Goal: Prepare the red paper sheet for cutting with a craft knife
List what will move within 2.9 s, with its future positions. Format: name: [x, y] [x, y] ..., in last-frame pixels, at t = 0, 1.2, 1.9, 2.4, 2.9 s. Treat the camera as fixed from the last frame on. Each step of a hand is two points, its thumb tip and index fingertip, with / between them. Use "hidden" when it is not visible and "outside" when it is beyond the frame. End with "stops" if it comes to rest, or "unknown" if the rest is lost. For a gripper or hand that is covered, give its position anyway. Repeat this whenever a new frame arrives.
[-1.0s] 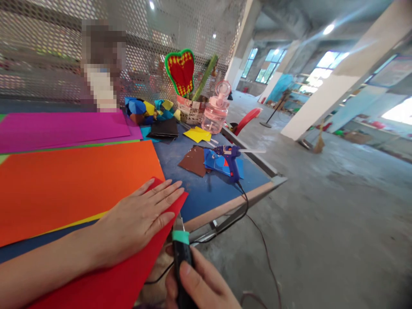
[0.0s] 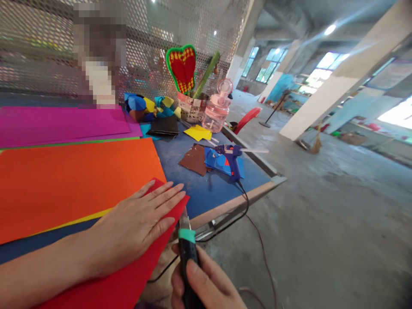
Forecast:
red paper sheet: [126, 276] [126, 271] [161, 220] [153, 205] [113, 168]
black and teal craft knife: [189, 253] [223, 223] [199, 171] [199, 171] hidden
left hand: [171, 218]/[189, 196] [173, 219]/[186, 195] [143, 236]/[149, 201] unknown
right hand: [190, 255]/[172, 254] [217, 223]/[210, 205] [168, 210]/[171, 184] [168, 194]/[169, 191] [158, 127]/[164, 136]

